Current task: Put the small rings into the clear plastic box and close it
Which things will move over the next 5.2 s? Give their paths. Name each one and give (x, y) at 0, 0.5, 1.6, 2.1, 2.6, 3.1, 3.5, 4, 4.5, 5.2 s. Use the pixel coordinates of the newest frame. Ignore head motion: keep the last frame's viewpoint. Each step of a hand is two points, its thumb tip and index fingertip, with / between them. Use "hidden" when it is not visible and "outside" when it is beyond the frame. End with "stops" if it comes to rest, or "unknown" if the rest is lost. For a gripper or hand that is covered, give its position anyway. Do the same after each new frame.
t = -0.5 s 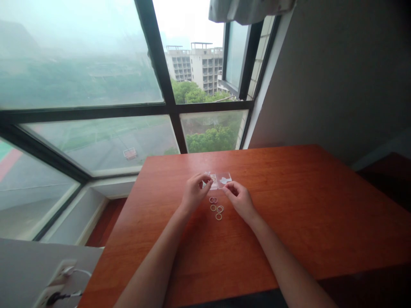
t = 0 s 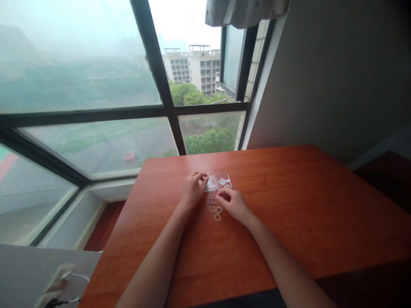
small white ring: (218, 210) hidden (217, 210) (220, 190) (221, 190) (207, 177) hidden hidden hidden hidden
small pale yellow ring: (212, 209) (212, 209) (212, 209) (212, 209) (212, 209) (212, 209) (212, 209) (212, 209) (215, 209) (217, 191)
left hand: (207, 179)/(208, 177) (202, 180)/(204, 179) (202, 183)/(204, 182) (219, 192)/(218, 194) (220, 194)/(219, 197) (206, 180)/(207, 182) (205, 177)/(206, 175) (204, 181)/(206, 179) (203, 184)/(206, 182) (213, 190)/(215, 190)
right hand: (217, 197)/(218, 200) (214, 209)/(212, 209) (221, 208)/(219, 209) (223, 192)/(224, 193) (223, 191)/(224, 192) (222, 195)/(221, 195) (220, 198)/(219, 199) (217, 203)/(217, 204) (216, 209)/(217, 208) (218, 195)/(220, 198)

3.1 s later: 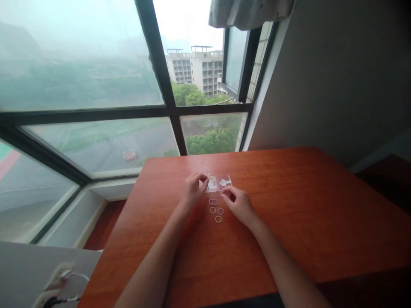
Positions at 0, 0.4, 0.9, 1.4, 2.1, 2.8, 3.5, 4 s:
small pale yellow ring: (213, 210) (213, 210) (213, 210) (216, 210) (218, 192) (210, 178) hidden hidden
left hand: (207, 181)/(208, 182) (206, 178)/(207, 176) (205, 181)/(207, 180) (204, 184)/(207, 182) (214, 191)/(217, 191) (208, 181)/(208, 181) (206, 182)/(209, 180) (205, 186)/(209, 184)
right hand: (223, 196)/(222, 196) (221, 199)/(220, 200) (218, 204)/(218, 205) (217, 210)/(218, 209) (219, 196)/(221, 199) (220, 197)/(220, 200) (220, 202)/(222, 203) (221, 218)/(225, 214)

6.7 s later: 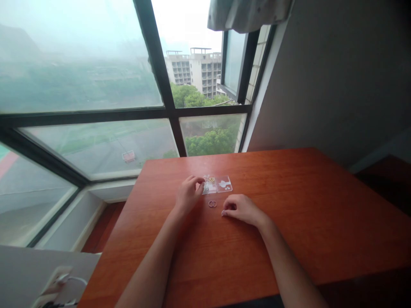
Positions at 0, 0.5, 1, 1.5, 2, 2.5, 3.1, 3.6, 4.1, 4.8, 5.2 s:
small pale pink ring: (223, 213) (222, 195) (211, 184) hidden hidden hidden hidden hidden hidden hidden hidden
small lilac ring: (214, 204) (214, 204) (214, 204) (214, 204) (214, 204) (217, 203) (219, 194) (210, 184) hidden hidden hidden
small lavender-white ring: (211, 204) (211, 204) (211, 204) (211, 204) (211, 204) (211, 204) (211, 204) (211, 204) (211, 204) (216, 205) (221, 198)
left hand: (202, 185)/(205, 183) (219, 197)/(222, 198) (209, 187)/(211, 187) (206, 186)/(209, 186) (204, 185)/(207, 185) (203, 186)/(206, 185) (216, 196)/(219, 197) (207, 187)/(209, 187) stops
right hand: (223, 213)/(226, 212) (222, 197)/(224, 200) (224, 198)/(224, 200) (222, 203)/(221, 205) (217, 203)/(222, 205) (218, 204)/(217, 205) (221, 195)/(220, 197) (221, 200)/(219, 201) (214, 201)/(219, 204) (217, 204)/(218, 206) (223, 200)/(221, 202)

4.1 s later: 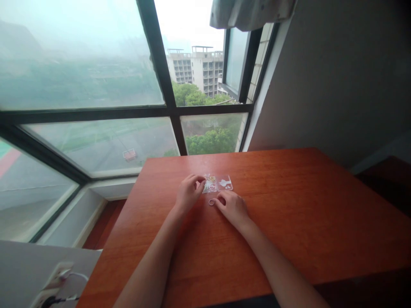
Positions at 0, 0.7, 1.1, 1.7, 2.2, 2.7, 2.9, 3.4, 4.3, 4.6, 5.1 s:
small lavender-white ring: (212, 202) (216, 204) (221, 197) (220, 191) (219, 192) (209, 183) hidden hidden hidden hidden hidden
small pink ring: hidden (216, 204) (216, 204) (216, 204) (216, 204) (216, 204) (216, 204) (216, 204) (222, 191) (216, 187) (209, 183)
left hand: (203, 183)/(205, 183) (204, 184)/(207, 184) (205, 185)/(208, 185) (217, 194)/(219, 195) (216, 192)/(217, 193) (206, 185)/(208, 185) (204, 184)/(206, 184) (204, 183)/(205, 183) (220, 193)/(220, 195) (214, 189)/(216, 191) (207, 186)/(208, 187)
right hand: (214, 200)/(219, 203) (217, 203)/(218, 204) (223, 199)/(221, 201) (224, 193)/(223, 196) (223, 194)/(223, 197) (222, 197)/(221, 199) (221, 198)/(221, 200) (218, 204)/(222, 205) (224, 192)/(225, 194) (223, 193)/(223, 195) (221, 196)/(221, 199)

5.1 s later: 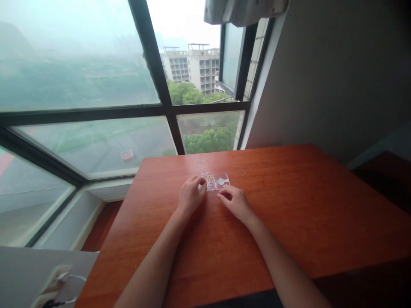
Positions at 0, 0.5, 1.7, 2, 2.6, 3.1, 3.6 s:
clear plastic box with hinged lid: (215, 182) (215, 182) (215, 183) (214, 187) (215, 190) stops
left hand: (204, 185)/(205, 186) (206, 185)/(207, 185) (206, 194)/(203, 177) (212, 198)/(209, 181) (213, 202)/(211, 181) (213, 206)/(211, 185) (213, 206)/(212, 183)
right hand: (219, 195)/(219, 198) (218, 196)/(218, 199) (225, 190)/(228, 175) (218, 199)/(213, 184) (218, 199)/(215, 186) (217, 202)/(213, 192) (217, 202)/(213, 192)

